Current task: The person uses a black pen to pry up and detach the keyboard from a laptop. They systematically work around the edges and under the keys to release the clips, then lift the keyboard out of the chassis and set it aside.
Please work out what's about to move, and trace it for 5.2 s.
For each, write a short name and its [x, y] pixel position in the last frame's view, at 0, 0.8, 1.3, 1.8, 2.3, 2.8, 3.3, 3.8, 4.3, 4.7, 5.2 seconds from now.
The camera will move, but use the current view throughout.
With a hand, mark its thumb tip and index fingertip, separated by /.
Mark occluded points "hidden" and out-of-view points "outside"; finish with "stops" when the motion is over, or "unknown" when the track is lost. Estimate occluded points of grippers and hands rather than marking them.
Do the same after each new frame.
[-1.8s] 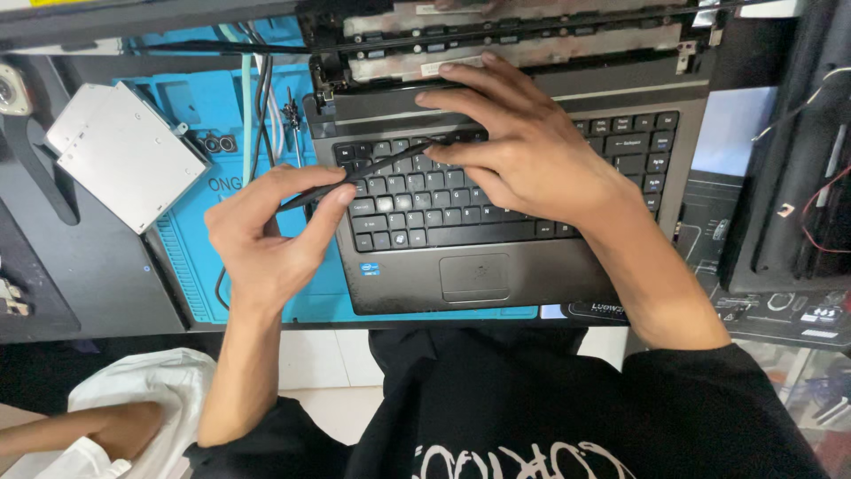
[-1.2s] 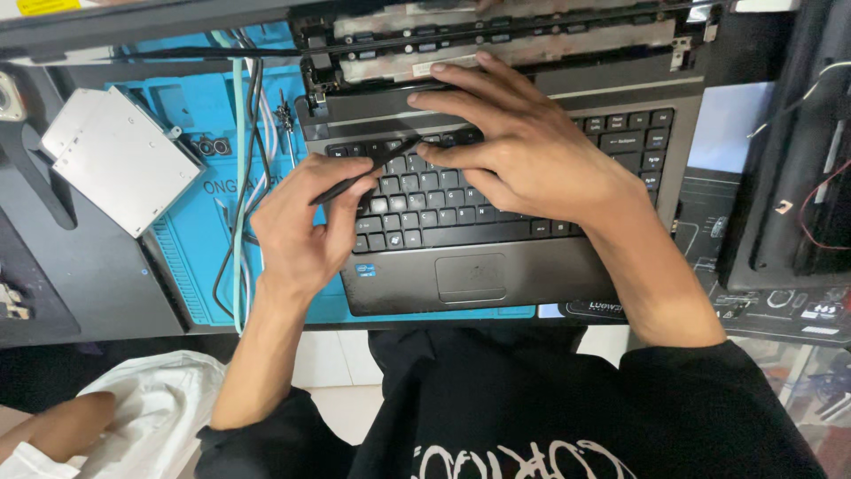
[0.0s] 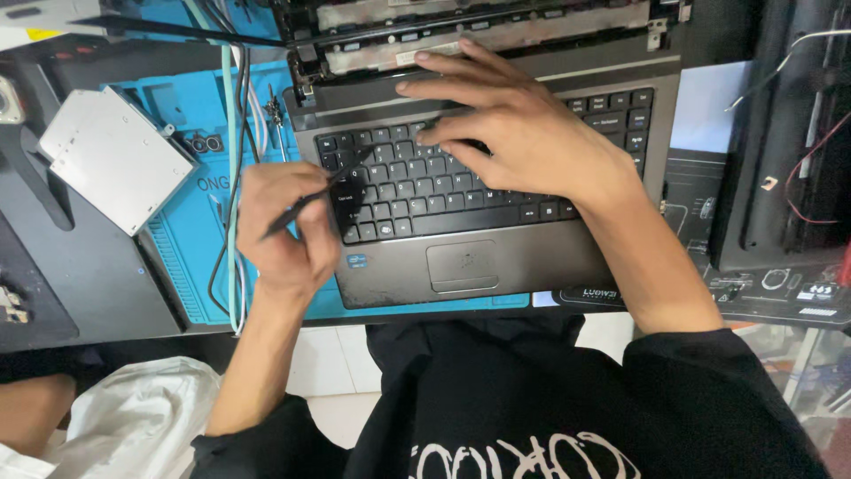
black pen-shaped pry tool: [316, 194] [265, 203] [248, 247] [337, 276] [281, 241] [271, 219] [278, 213] [282, 211] [279, 212] [266, 219] [328, 273]
left hand: [321, 188]/[313, 180] [292, 194]/[267, 158] [270, 229]/[266, 224] [345, 246]/[335, 245] [303, 228]/[304, 231] [280, 211]/[292, 213] [282, 205]/[295, 206] [285, 205]/[297, 206] [284, 203]/[300, 206] [282, 206]/[293, 208] [343, 253]/[333, 255]
right hand: [447, 153]/[428, 143] [449, 156]/[412, 153] [435, 171]/[418, 141] [377, 238]/[346, 194] [378, 238]/[345, 190] [380, 238]/[345, 192] [378, 243]/[327, 202] [356, 221]/[332, 200] [332, 215]/[327, 200] stops

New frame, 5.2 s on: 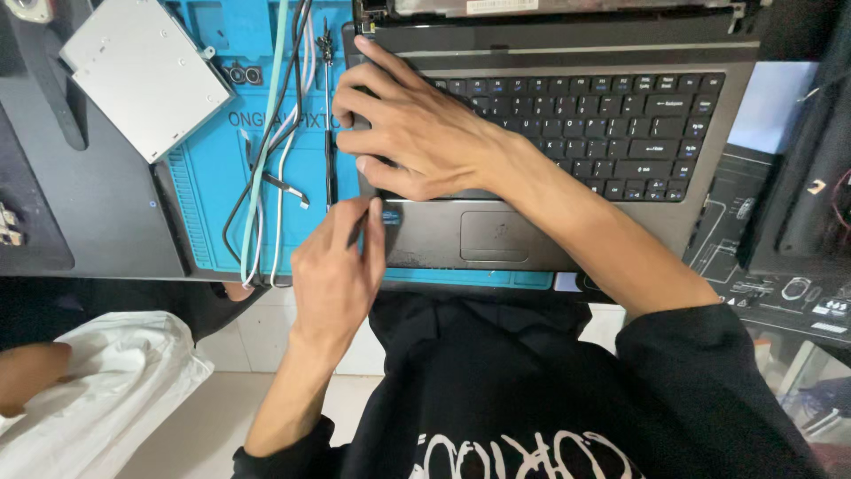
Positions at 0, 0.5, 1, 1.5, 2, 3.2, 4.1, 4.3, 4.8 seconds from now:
black pen-shaped pry tool: [359, 226] [313, 199] [311, 190] [329, 224] [343, 227] [334, 171] [366, 157] [381, 217] [389, 254]
left hand: [377, 207]/[366, 208] [335, 188]/[337, 198] [315, 176]/[328, 182] [355, 206]/[351, 204] [367, 223]/[365, 211] [359, 178]/[360, 185] [388, 178]/[374, 191] [381, 227]/[386, 207] [397, 239]/[397, 219]
right hand: [364, 168]/[366, 154] [362, 165]/[366, 150] [365, 181]/[380, 175] [368, 179]/[381, 166] [368, 179]/[385, 169] [369, 176]/[381, 163] [366, 111]/[334, 99] [381, 115]/[323, 82] [382, 121]/[322, 90]

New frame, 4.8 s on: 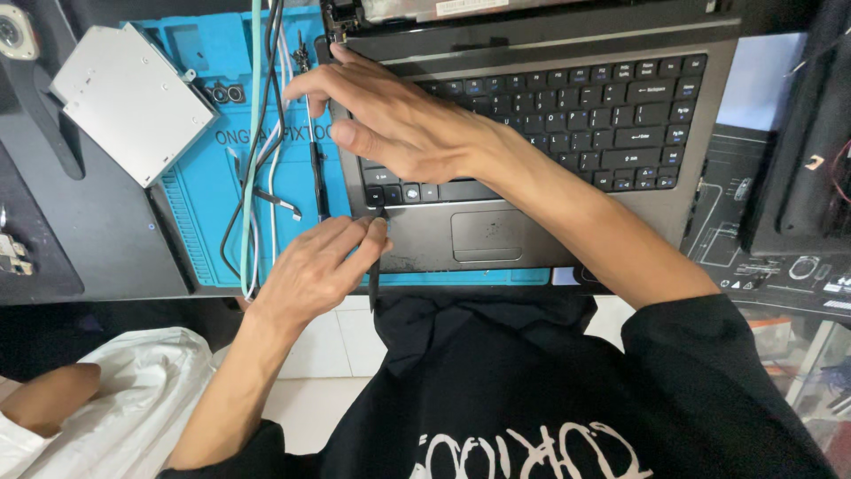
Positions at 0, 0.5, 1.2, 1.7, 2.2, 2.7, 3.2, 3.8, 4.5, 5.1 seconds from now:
black pen-shaped pry tool: [375, 263] [330, 159] [351, 161] [350, 155] [356, 155] [346, 174] [373, 209] [387, 180] [430, 265] [417, 253]
left hand: [383, 247]/[380, 227] [353, 174]/[355, 185] [373, 177]/[364, 190] [364, 170]/[363, 183] [371, 172]/[360, 196] [367, 196]/[364, 184] [399, 217]/[401, 205] [414, 194]/[410, 198] [416, 264]/[431, 244] [408, 244]/[430, 227]
right hand: [350, 136]/[294, 103] [338, 139]/[295, 93] [349, 133]/[294, 56] [333, 144]/[282, 62] [447, 293]/[412, 223] [454, 284]/[437, 226] [480, 284]/[462, 239] [476, 282]/[462, 239] stops

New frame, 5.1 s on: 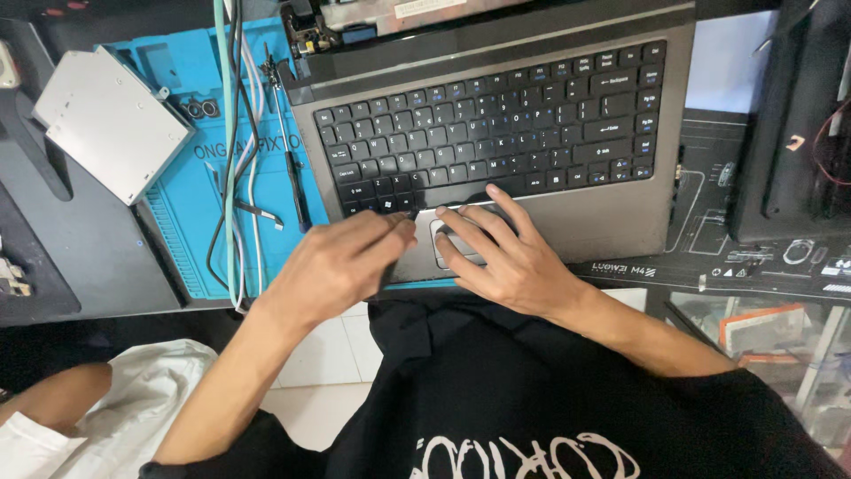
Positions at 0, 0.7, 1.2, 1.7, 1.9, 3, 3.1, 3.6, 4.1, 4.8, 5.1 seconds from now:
black pen-shaped pry tool: [396, 253] [413, 272] [421, 273] [420, 276] [414, 279] [416, 272] [414, 272] [420, 274] [428, 271] [413, 272] [404, 280]
left hand: [387, 244]/[407, 227] [404, 262]/[422, 236] [407, 264]/[424, 231] [410, 261]/[428, 235] [407, 256]/[421, 236] [407, 250]/[426, 224] [407, 247]/[428, 221] [409, 251]/[427, 220] [413, 242]/[431, 217] [407, 249]/[422, 221] [402, 245]/[408, 226]
right hand: [459, 277]/[444, 239] [458, 277]/[446, 240] [456, 277]/[448, 246] [432, 213]/[410, 139] [429, 212]/[409, 136] [474, 186]/[416, 146] [493, 176]/[421, 139] [440, 210]/[419, 146] [431, 188]/[403, 142] [430, 208]/[399, 150] [422, 201]/[398, 152]

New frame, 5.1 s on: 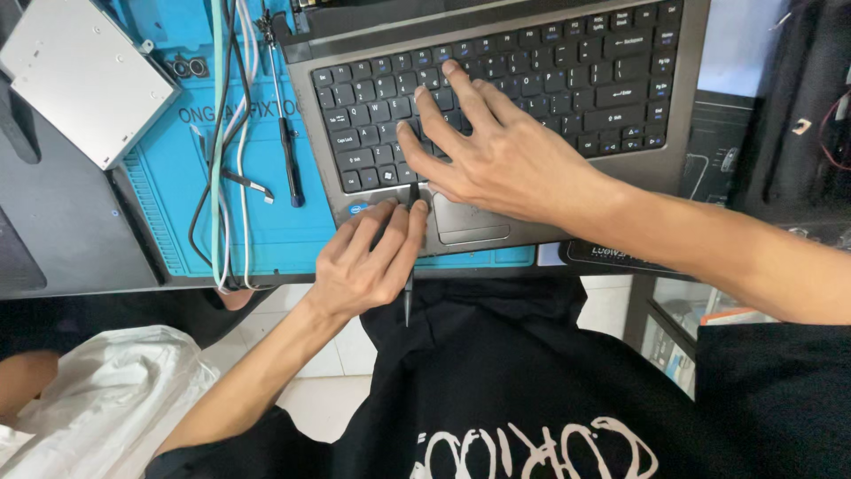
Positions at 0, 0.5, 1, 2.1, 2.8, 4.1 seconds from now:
black pen-shaped pry tool: [411, 254] [403, 250] [395, 258] [351, 261] [303, 156] [335, 143]
left hand: [408, 219]/[417, 197] [399, 224]/[412, 196] [390, 224]/[400, 203] [369, 228]/[371, 204] [341, 175]/[350, 177] [366, 180]/[360, 173]
right hand: [429, 175]/[407, 122] [416, 183]/[401, 114] [409, 186]/[398, 118] [413, 176]/[394, 125] [422, 171]/[395, 128] [420, 174]/[395, 130]

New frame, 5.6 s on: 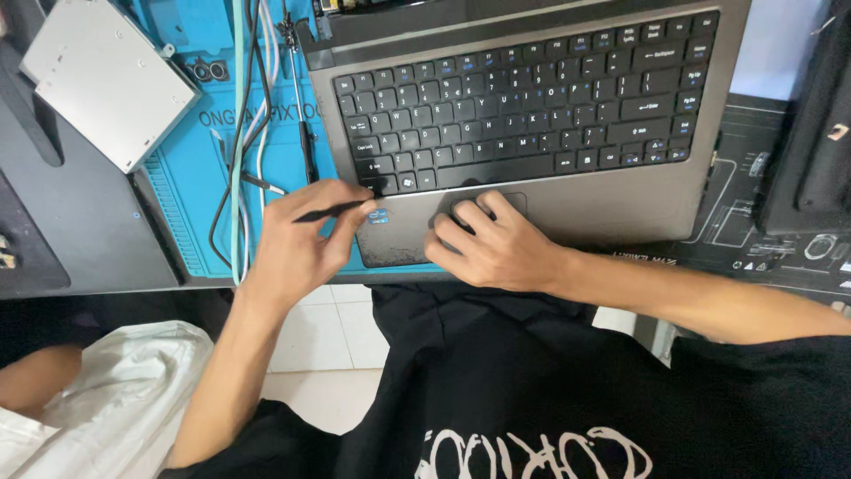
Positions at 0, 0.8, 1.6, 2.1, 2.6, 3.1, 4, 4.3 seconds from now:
black pen-shaped pry tool: [335, 210] [404, 251] [452, 192] [474, 257] [453, 233] [473, 237] [477, 213] [499, 246]
left hand: [373, 205]/[366, 197] [415, 247]/[423, 225] [465, 203]/[470, 190] [460, 244]/[478, 223] [455, 230]/[471, 211] [462, 232]/[488, 207] [465, 219]/[500, 192] [473, 235]/[500, 208]
right hand: [449, 251]/[443, 238] [474, 266]/[471, 254] [533, 266]/[531, 228] [531, 257]/[534, 228] [529, 257]/[534, 227] [537, 246]/[536, 230] stops

